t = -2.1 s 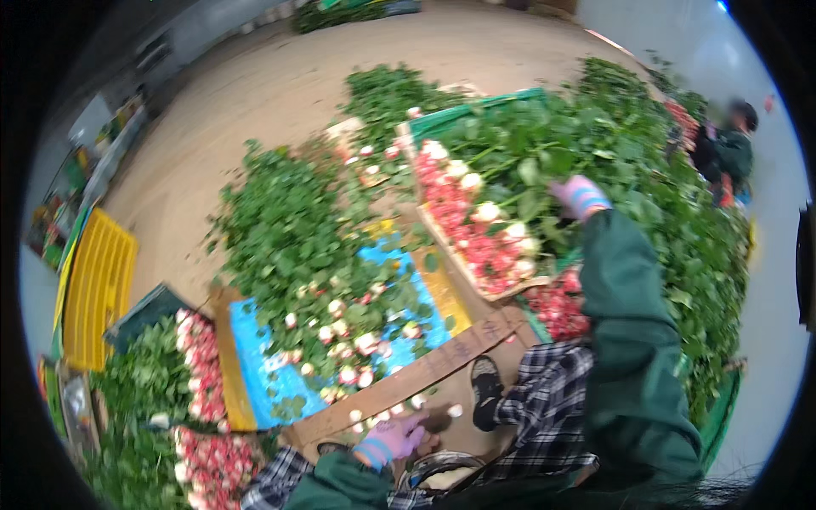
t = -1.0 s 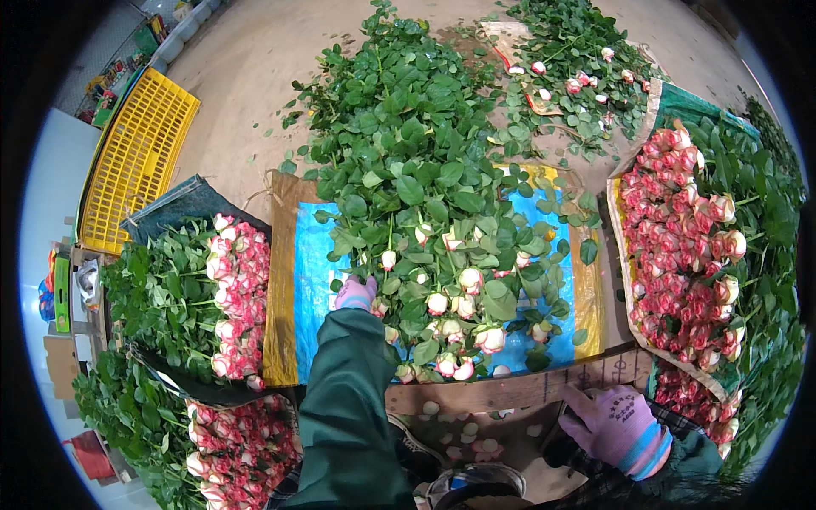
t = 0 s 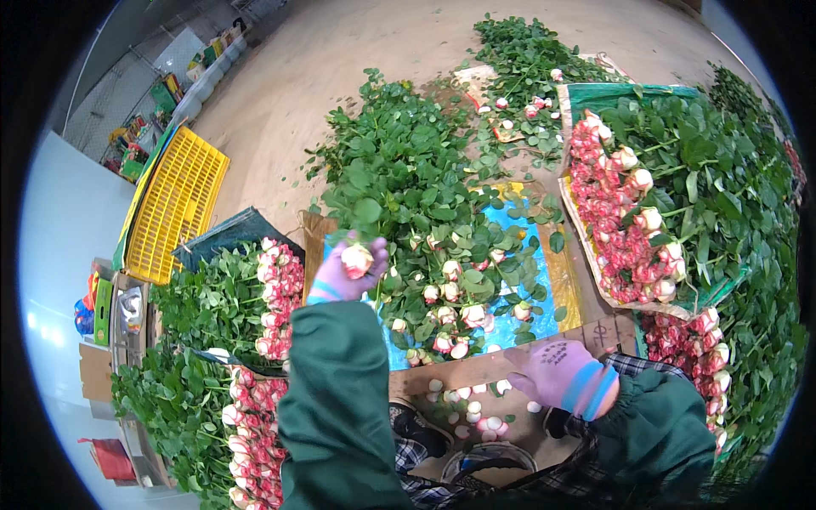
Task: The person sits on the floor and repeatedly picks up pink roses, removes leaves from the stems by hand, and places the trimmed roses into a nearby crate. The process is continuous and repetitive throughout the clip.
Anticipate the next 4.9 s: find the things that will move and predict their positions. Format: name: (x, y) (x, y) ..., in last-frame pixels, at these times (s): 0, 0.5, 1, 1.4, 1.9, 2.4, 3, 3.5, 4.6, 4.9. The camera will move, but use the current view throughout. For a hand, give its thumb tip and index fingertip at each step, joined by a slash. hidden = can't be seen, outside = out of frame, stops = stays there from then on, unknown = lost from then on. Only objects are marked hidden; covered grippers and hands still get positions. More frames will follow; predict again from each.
pink and cream long-stemmed rose: (361, 204) (323, 235) (362, 249) (341, 284) (347, 296) stops
pink and cream long-stemmed rose: hidden hidden hidden hidden (386, 260) (358, 261) (427, 309) (438, 327) (454, 315) (405, 266)
left hand: (348, 234)/(367, 236) (281, 303)/(309, 292) (359, 288)/(351, 298) (336, 334)/(329, 345) (390, 312)/(374, 313) (352, 321)/(346, 325) (437, 390)/(451, 411) (451, 381)/(495, 408) (538, 439)/(522, 450) (533, 437)/(523, 437)
right hand: (511, 379)/(516, 358) (497, 389)/(510, 379) (506, 396)/(507, 376) (499, 396)/(513, 388) (494, 381)/(496, 366) (490, 382)/(497, 366) (469, 349)/(469, 368) (450, 344)/(460, 376) (474, 356)/(487, 363) (535, 343)/(540, 330)

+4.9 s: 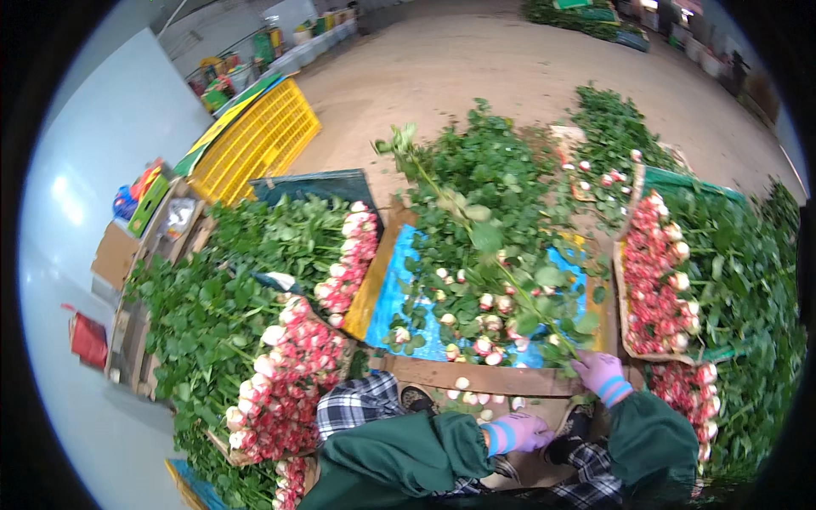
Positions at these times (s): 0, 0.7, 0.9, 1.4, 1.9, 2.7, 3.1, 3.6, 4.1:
pink and cream long-stemmed rose: (500, 261) (472, 344) (488, 369) (498, 389) (504, 387) hidden (752, 356) stops
left hand: (554, 436)/(540, 440) (548, 443)/(536, 444) (548, 445)/(538, 444) (543, 449)/(533, 450) (519, 451)/(515, 457) (500, 427)/(494, 435) (486, 408)/(481, 417) (451, 352)/(438, 353) (409, 326)/(398, 329)
right hand: (573, 363)/(579, 356) (601, 386)/(610, 377) (599, 398)/(604, 396) (575, 406)/(575, 407) (551, 401)/(550, 401) (775, 328)/(775, 314) (756, 362)/(754, 357) (618, 351)/(622, 328) (561, 357)/(567, 339)

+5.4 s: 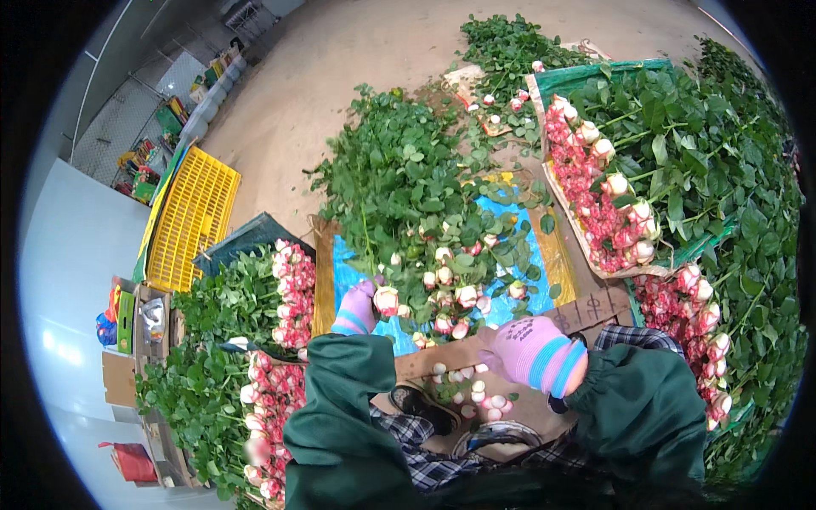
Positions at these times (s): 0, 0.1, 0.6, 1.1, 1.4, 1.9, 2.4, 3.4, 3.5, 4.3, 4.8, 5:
pink and cream long-stemmed rose: (370, 236) (387, 213) (387, 183) (423, 257) (415, 263) (414, 273) (437, 261) (430, 276) (435, 285) (482, 347) (499, 352) (513, 346)
left hand: (385, 278)/(390, 276) (396, 269)/(400, 263) (379, 239)/(383, 240) (436, 323)/(450, 330) (442, 341)/(460, 346) (457, 328)/(472, 348) (456, 329)/(476, 344) (536, 396)/(534, 388) (536, 398)/(534, 390) (539, 406)/(536, 401) (533, 408)/(533, 400) (523, 410)/(528, 400)
right hand: (488, 356)/(501, 345) (499, 346)/(511, 335) (495, 346)/(509, 335) (474, 317)/(478, 308) (452, 275)/(445, 296) (442, 291)/(423, 279) (484, 259)/(451, 258) (600, 315)/(609, 313) (600, 319)/(610, 316) (588, 340)/(591, 340) (579, 347)/(582, 349) (569, 344)/(573, 349)

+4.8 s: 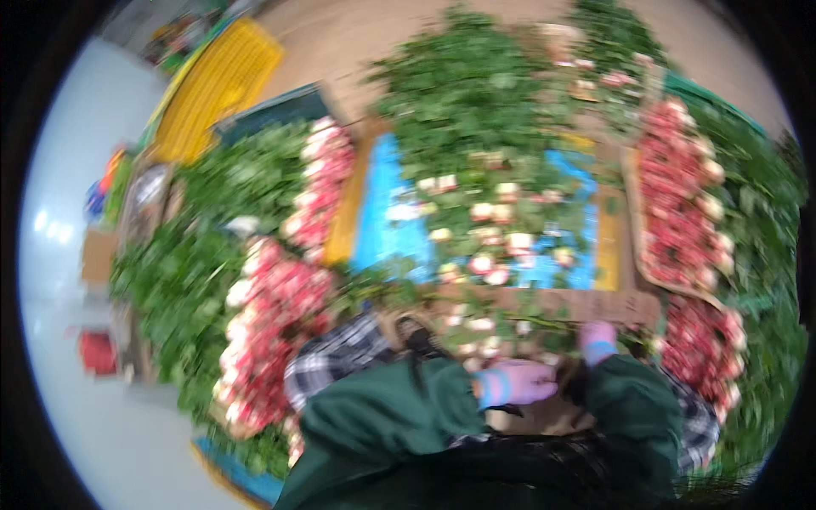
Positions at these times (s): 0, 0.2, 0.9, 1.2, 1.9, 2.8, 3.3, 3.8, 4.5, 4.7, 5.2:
pink and cream long-stemmed rose: (504, 319) (516, 316) (521, 296) (584, 138) (745, 177) (760, 193) stops
pink and cream long-stemmed rose: hidden hidden hidden hidden hidden hidden (460, 128) (480, 135) (523, 192) (524, 187) (553, 200)
left hand: (549, 389)/(546, 380) (535, 389)/(538, 379) (528, 386)/(531, 381) (532, 389)/(533, 386) (517, 367)/(513, 369) (440, 186)/(427, 182) (470, 157)/(456, 165) (507, 213)/(514, 223) (489, 281)/(510, 303) (485, 272)/(495, 265) (533, 340)/(517, 280)
right hand: (583, 334)/(584, 337) (572, 328)/(574, 334) (575, 311)/(576, 307) (660, 256)/(658, 241) (750, 155)/(737, 162) (589, 298)/(593, 273) (566, 290)/(571, 266) (566, 292)/(572, 272) (522, 236)/(513, 258) (524, 230)/(509, 245) (544, 245)/(500, 222)

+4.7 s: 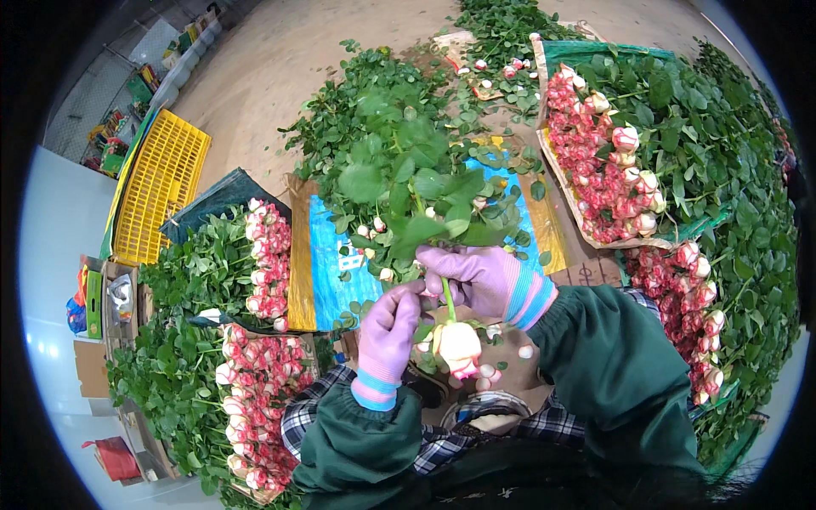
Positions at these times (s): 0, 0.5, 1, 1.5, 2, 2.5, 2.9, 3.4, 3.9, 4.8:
pink and cream long-stemmed rose: (423, 210) (447, 214) (453, 231) (483, 246) (402, 166) (414, 282) (459, 328) (473, 329) (480, 337) (698, 132)
left hand: (411, 295)/(423, 285) (473, 343)/(434, 296) (480, 349)/(461, 292) (530, 422)/(556, 393) (518, 391)/(534, 352) (516, 391)/(530, 355) (518, 395)/(529, 362) (518, 397)/(534, 361) (509, 401)/(521, 370) (485, 391)/(491, 358)
right hand: (428, 251)/(421, 266) (445, 259)/(408, 249) (462, 253)/(448, 263) (482, 274)/(467, 276) (523, 265)/(535, 262) (560, 291)/(571, 284) (559, 310)/(571, 303) (554, 308)/(558, 306) (534, 331)/(538, 334) (694, 206)/(678, 196)

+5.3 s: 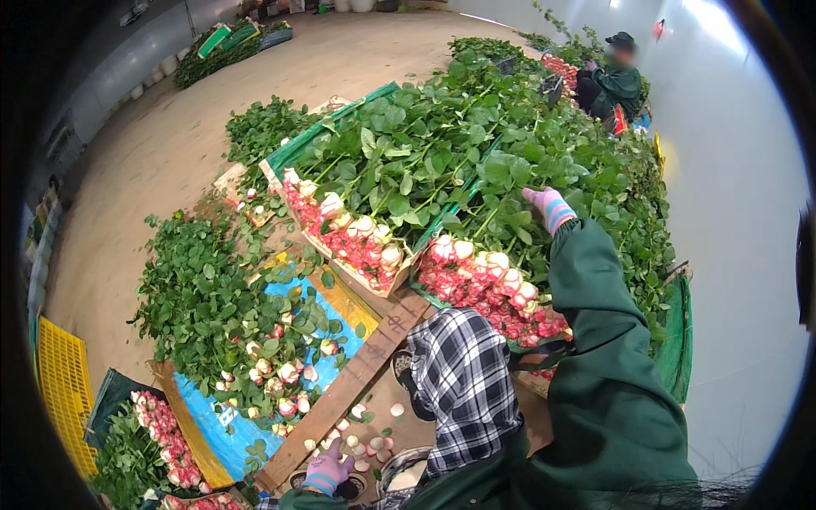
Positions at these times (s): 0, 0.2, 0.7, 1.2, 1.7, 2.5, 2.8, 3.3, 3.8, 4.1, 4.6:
pink and cream long-stemmed rose: (516, 198) (486, 192) (486, 192) (486, 192) (486, 192) (486, 192) (486, 192) (486, 192) (486, 192) (486, 192) hidden
pink and cream long-stemmed rose: hidden hidden (168, 329) (189, 322) (180, 342) (159, 378) (155, 378) (156, 377) (128, 413) (118, 420) (167, 457)
left hand: (353, 461)/(338, 439) (353, 457)/(334, 438) (295, 386)/(294, 391) (229, 366)/(224, 375) (226, 395)/(231, 406) (261, 421)/(293, 426) (250, 420)/(282, 424) (232, 423)/(279, 417) (323, 436)/(349, 446) (377, 440)/(388, 443) (380, 423)/(377, 415)
right hand: (521, 189)/(532, 193) (520, 193)/(533, 165) (291, 369)/(283, 345) (296, 365)/(290, 343) (297, 377)/(295, 358) (235, 404)/(253, 412) (226, 392)/(241, 405) (218, 398)/(213, 403) (242, 371)/(249, 389) (287, 417)/(272, 419) (319, 405)/(299, 400)

